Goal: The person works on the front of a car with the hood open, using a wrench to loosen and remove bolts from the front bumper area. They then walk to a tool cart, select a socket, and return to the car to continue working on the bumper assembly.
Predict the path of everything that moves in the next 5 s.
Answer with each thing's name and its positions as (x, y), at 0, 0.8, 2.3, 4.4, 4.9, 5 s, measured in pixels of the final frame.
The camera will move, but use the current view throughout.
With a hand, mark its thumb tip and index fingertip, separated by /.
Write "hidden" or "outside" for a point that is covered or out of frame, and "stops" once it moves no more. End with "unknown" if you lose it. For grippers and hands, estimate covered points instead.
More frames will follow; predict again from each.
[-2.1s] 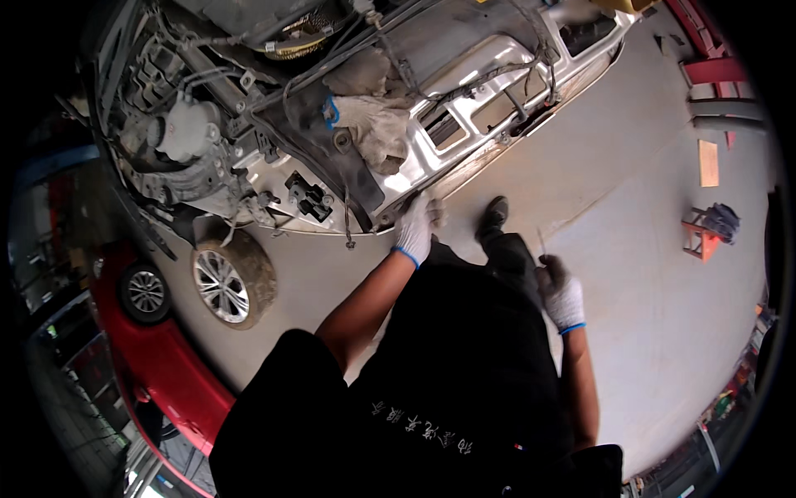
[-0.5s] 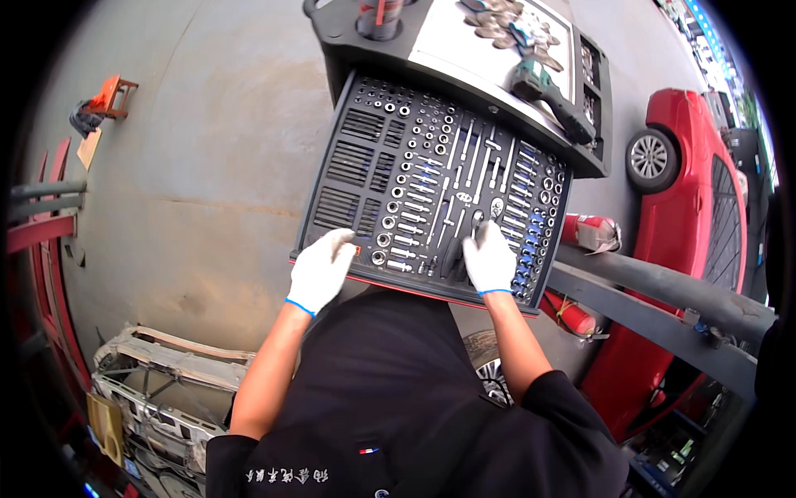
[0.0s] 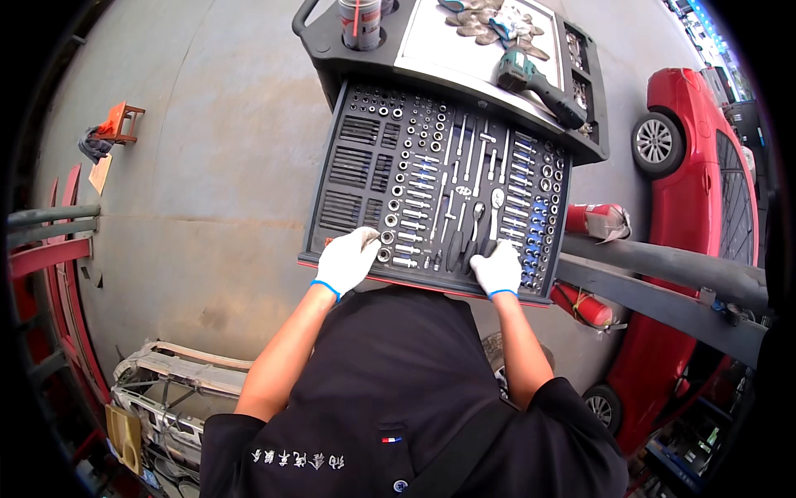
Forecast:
large chrome ratchet wrench with black grip: (494, 227) (343, 248) (342, 268) (222, 428) (245, 435) (248, 425)
left hand: (378, 243)/(375, 240) (329, 219)/(330, 218) (342, 227)/(340, 229) (223, 413)/(232, 403) (263, 425)/(261, 416) (275, 430)/(274, 423)
right hand: (482, 257)/(501, 243) (360, 287)/(357, 257) (530, 265)/(536, 273) (232, 410)/(238, 400) (252, 417)/(253, 410) (256, 418)/(260, 416)

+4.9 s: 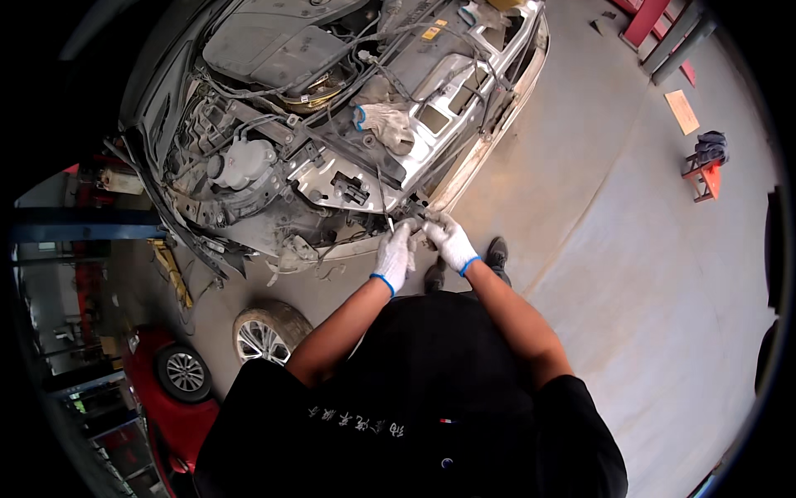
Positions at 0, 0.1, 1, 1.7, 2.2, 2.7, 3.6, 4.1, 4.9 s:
large chrome ratchet wrench with black grip: (417, 229) (423, 240) (406, 257) (448, 241) (487, 321) (464, 445) (366, 495) (373, 491) (375, 491)
small blue-handled screwdriver: (391, 227) (376, 231) (364, 247) (383, 245) (467, 296) (464, 426) hidden hidden hidden
short chrome socket: (444, 242) (439, 237) (411, 213) (440, 215) (484, 308) (468, 437) (413, 489) hidden hidden
left hand: (404, 227)/(415, 229) (389, 233)/(396, 231) (377, 250)/(380, 251) (395, 249)/(402, 245) (498, 294)/(491, 306) (480, 435)/(470, 434) (410, 489)/(415, 487) (398, 491)/(402, 490) (399, 483)/(403, 481)
right hand: (423, 227)/(426, 220) (415, 218)/(412, 216) (409, 211)/(408, 216) (441, 216)/(442, 219) (473, 327)/(487, 324) (451, 450)/(454, 445) (368, 494)/(368, 494) (373, 492)/(375, 491) unknown

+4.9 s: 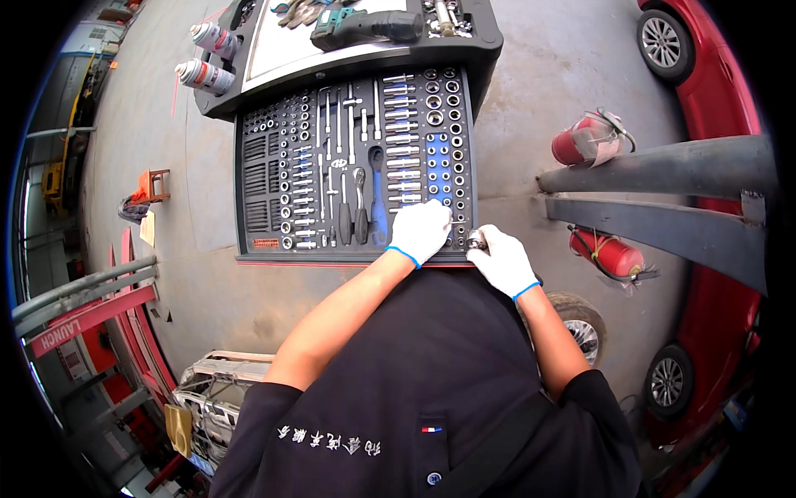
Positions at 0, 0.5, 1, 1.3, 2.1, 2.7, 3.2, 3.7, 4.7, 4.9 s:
large chrome ratchet wrench with black grip: (485, 245) (484, 244) (468, 220) (367, 246) (227, 336) (209, 341) (205, 364) (212, 361) (233, 347) (238, 345)
small blue-handled screwdriver: hidden hidden hidden (304, 217) (237, 345) (241, 345) (234, 359) hidden hidden hidden
short chrome socket: hidden hidden (411, 148) (341, 224) (223, 339) (224, 355) (223, 367) (218, 363) hidden hidden
left hand: (447, 226)/(443, 221) (442, 192)/(428, 192) (395, 149)/(392, 177) (328, 216)/(326, 243) (228, 339)/(233, 344) (235, 355)/(232, 349) (227, 355)/(229, 351) (219, 361)/(221, 362) (256, 459)/(260, 462) (257, 458)/(262, 459)

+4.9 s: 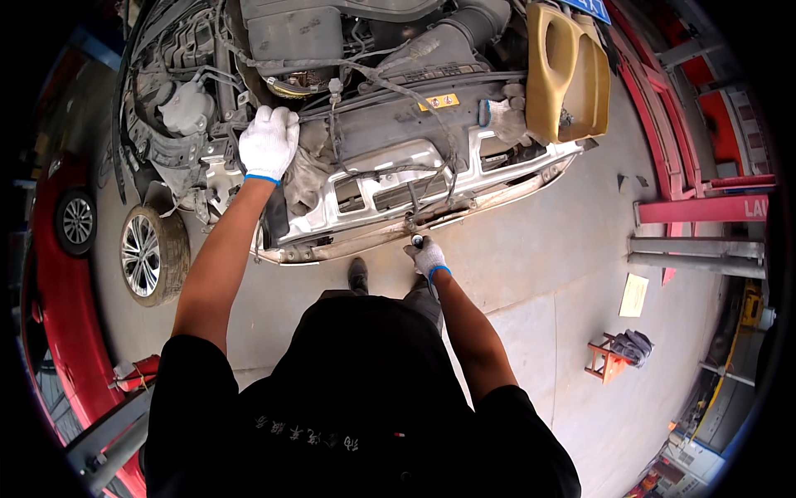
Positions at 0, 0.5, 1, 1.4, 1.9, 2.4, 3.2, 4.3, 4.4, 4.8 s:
large chrome ratchet wrench with black grip: (424, 259) (420, 254) (402, 259) (415, 258) (407, 257) (414, 253) (434, 253) (468, 260) (475, 259) (479, 242)
short chrome socket: hidden hidden hidden hidden hidden hidden hidden (457, 223) (470, 223) (473, 204)
left hand: (294, 113)/(285, 113) (304, 93)/(295, 95) (306, 89)/(296, 98) (308, 89)/(298, 98) (391, 259)/(383, 256) (416, 270)/(412, 267) (437, 273)/(431, 273) (311, 315)/(311, 320) (313, 318)/(312, 322) (336, 319)/(336, 323)
right hand: (406, 247)/(419, 242) (404, 241)/(414, 240) (410, 223)/(407, 230) (408, 227)/(410, 234) (408, 226)/(410, 235) (405, 230)/(413, 235) (416, 237)/(423, 243) (452, 227)/(453, 231) (466, 227)/(467, 230) (473, 206)/(473, 216)

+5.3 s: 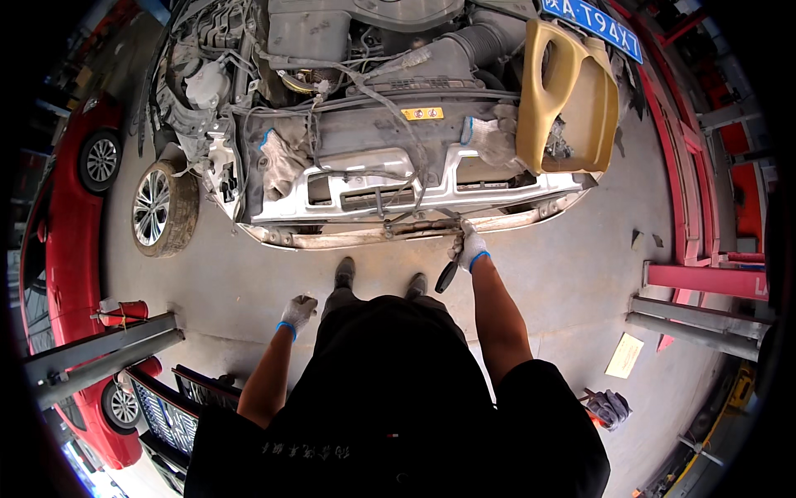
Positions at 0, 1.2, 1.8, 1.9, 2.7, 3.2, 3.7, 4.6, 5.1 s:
large chrome ratchet wrench with black grip: (453, 261) (443, 259) (507, 253) (508, 251) (490, 248) (479, 226) (495, 232) (503, 281) (487, 258)
short chrome socket: hidden hidden hidden hidden hidden hidden hidden (493, 274) (467, 230)
left hand: (315, 302)/(315, 306) (439, 284)/(423, 281) (524, 283)/(515, 279) (511, 280)/(504, 274) (336, 342)/(335, 348) (300, 309)/(302, 318) (373, 245)/(371, 245) (395, 237)/(384, 240) (394, 238)/(387, 241)
right hand: (464, 219)/(464, 236) (450, 225)/(450, 232) (474, 231)/(481, 229) (475, 232)/(483, 230) (466, 231)/(468, 234) (468, 228)/(472, 226) (468, 231)/(470, 224) (492, 288)/(501, 285) (462, 240)/(470, 239)

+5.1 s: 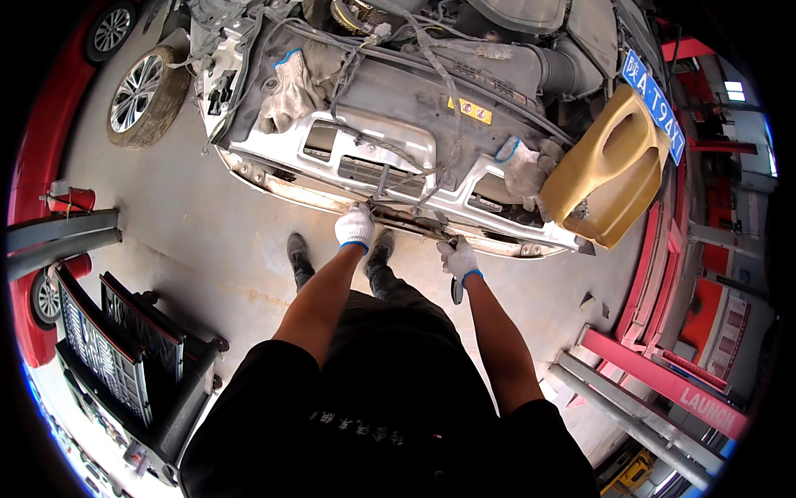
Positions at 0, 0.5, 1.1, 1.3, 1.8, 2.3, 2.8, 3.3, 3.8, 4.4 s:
large chrome ratchet wrench with black grip: (455, 271) (435, 267) (459, 256) (410, 245) (332, 247) (313, 217) (321, 235) (218, 239) (219, 285) (220, 289)
short chrome socket: (446, 237) (449, 235) (452, 232) (395, 231) (323, 234) hidden hidden hidden hidden hidden
left hand: (370, 215)/(361, 215) (276, 267)/(273, 267) (285, 249)/(280, 245) (371, 243)/(366, 247) (317, 211)/(316, 227) (326, 236)/(332, 243) (312, 212)/(322, 234) (233, 237)/(237, 245) (232, 284)/(235, 289) (235, 285)/(237, 291)
right hand: (438, 245)/(446, 246) (433, 233)/(434, 239) (443, 245)/(452, 244) (391, 250)/(405, 238) (334, 253)/(338, 236) (318, 189)/(309, 182) (319, 232)/(336, 218) (447, 240)/(452, 242) (442, 232)/(448, 235) (435, 229)/(451, 232)

